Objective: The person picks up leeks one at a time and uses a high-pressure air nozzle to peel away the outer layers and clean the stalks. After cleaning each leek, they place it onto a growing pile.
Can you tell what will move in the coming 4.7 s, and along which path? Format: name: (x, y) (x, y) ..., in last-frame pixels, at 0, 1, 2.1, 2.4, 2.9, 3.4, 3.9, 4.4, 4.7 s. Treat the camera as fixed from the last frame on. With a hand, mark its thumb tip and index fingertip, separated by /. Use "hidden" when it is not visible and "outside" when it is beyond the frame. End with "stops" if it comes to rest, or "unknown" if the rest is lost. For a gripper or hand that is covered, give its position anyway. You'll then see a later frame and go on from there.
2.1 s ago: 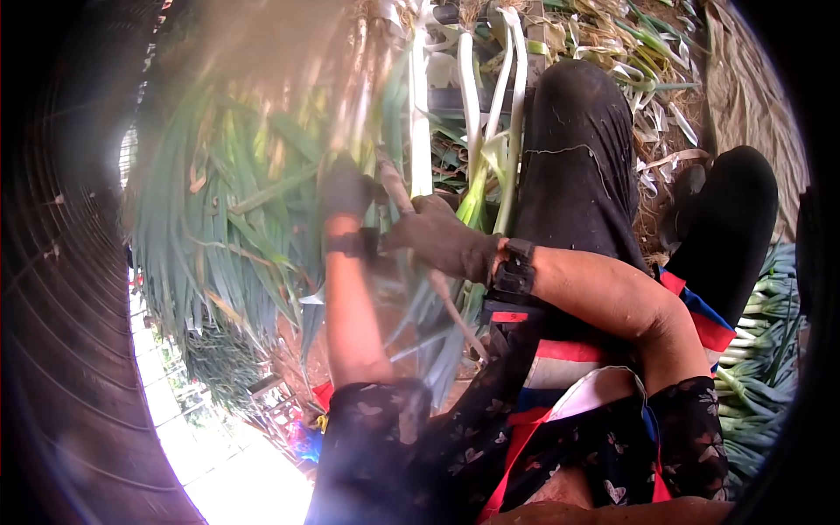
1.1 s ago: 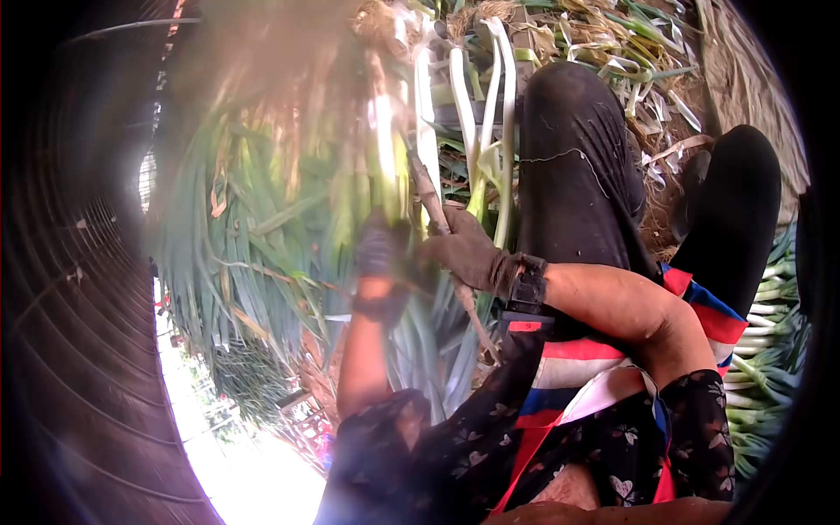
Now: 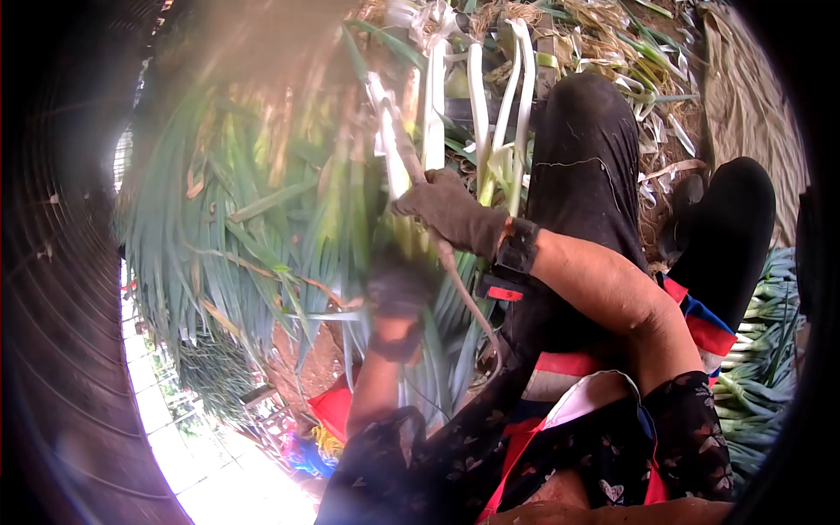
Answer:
air nozzle with hose: (411, 160) (507, 194) (418, 268) (424, 237) (416, 180) (420, 146) (430, 234) (422, 177) (429, 176)
leek: (402, 197) (477, 225) (485, 166) stops
leek: hidden (402, 186) (382, 183) (394, 199) (405, 207) (410, 213) (454, 209) stops
leek: hidden hidden hidden hidden hidden (367, 185) (379, 223) (412, 208) (411, 209)
left hand: (418, 269)/(407, 258) (463, 251)/(464, 234) (401, 198)/(373, 187) (402, 222)/(386, 210) (422, 273)/(400, 257) (394, 282)/(384, 269) (391, 267)/(368, 254) (433, 298)/(413, 287) (428, 301)/(417, 282)
right hand: (407, 219)/(406, 215) (472, 254)/(470, 242) (414, 323)/(425, 306) (413, 285)/(421, 273) (415, 234)/(407, 228) (404, 211)/(406, 199) (416, 288)/(430, 278) (417, 236)/(419, 234) (435, 238)/(426, 232)

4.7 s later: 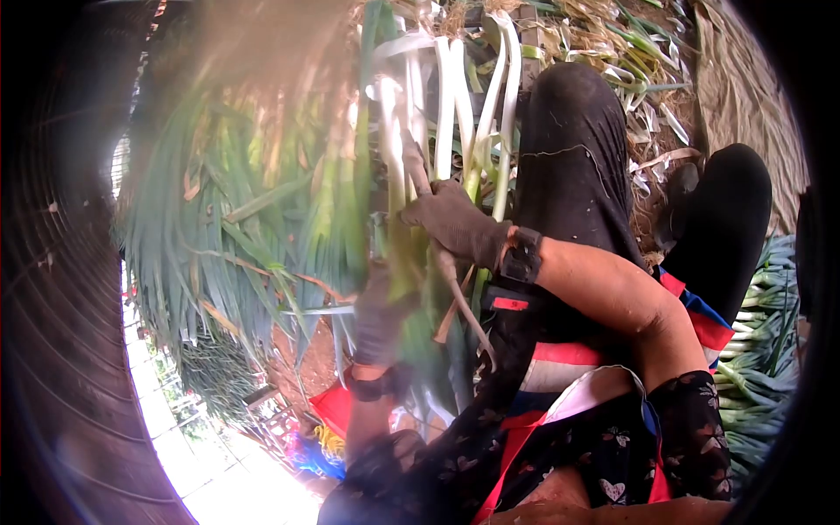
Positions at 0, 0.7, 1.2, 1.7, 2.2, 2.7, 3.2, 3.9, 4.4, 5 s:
air nozzle with hose: (416, 171) (470, 158) (386, 239) (386, 232) (408, 223) (405, 222) (424, 206) (428, 106) (430, 120) (423, 207)
leek: (398, 203) (442, 195) (415, 204) stops
leek: hidden (344, 168) (339, 180) (353, 164) (369, 169) (369, 158) (387, 181) (412, 156) (403, 167) (391, 180)
left hand: (418, 294)/(408, 275) (447, 262)/(433, 242) (354, 217)/(348, 215) (360, 198)/(349, 193) (369, 222)/(368, 214) (373, 178)/(368, 169) (398, 232)/(391, 215) (422, 250)/(406, 236) (413, 247)/(406, 239) (356, 194)/(336, 183)
right hand: (423, 231)/(415, 225) (442, 222)/(447, 211) (389, 283)/(386, 278) (383, 280)/(394, 280) (404, 280)/(407, 274) (397, 272)/(415, 265) (412, 258)/(423, 247) (417, 166)/(416, 160) (417, 189)/(420, 181) (416, 268)/(427, 262)

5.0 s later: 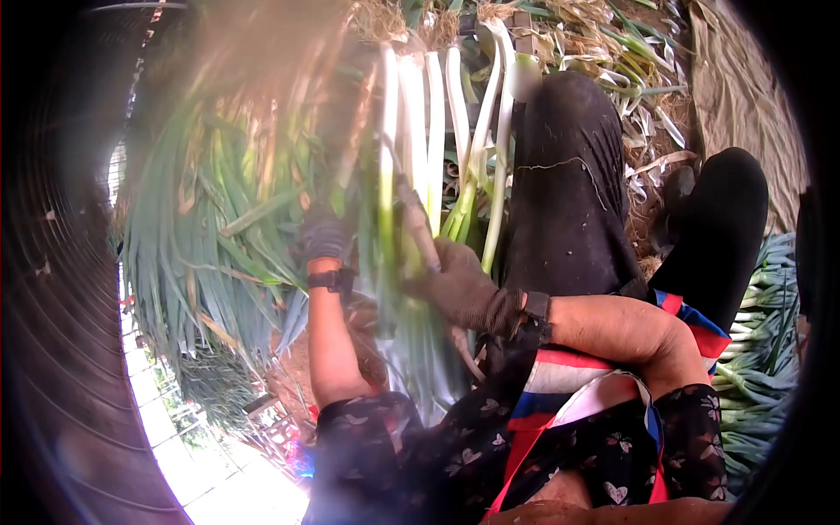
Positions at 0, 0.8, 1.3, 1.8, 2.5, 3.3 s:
air nozzle with hose: (417, 223) (408, 247) (405, 159) (411, 159) (390, 317) (381, 138)
leek: (337, 197) (363, 202) (380, 188) (374, 200) (339, 250) (340, 200)
left hand: (350, 207)/(331, 196) (378, 227)/(358, 208) (408, 249)/(393, 228) (375, 273)/(366, 243) (348, 261)/(332, 246) (385, 249)/(366, 243)
right hand: (411, 284)/(423, 278) (404, 309)/(420, 293) (400, 213)/(400, 211) (398, 230)/(408, 222) (404, 371)/(415, 353) (392, 201)/(373, 192)

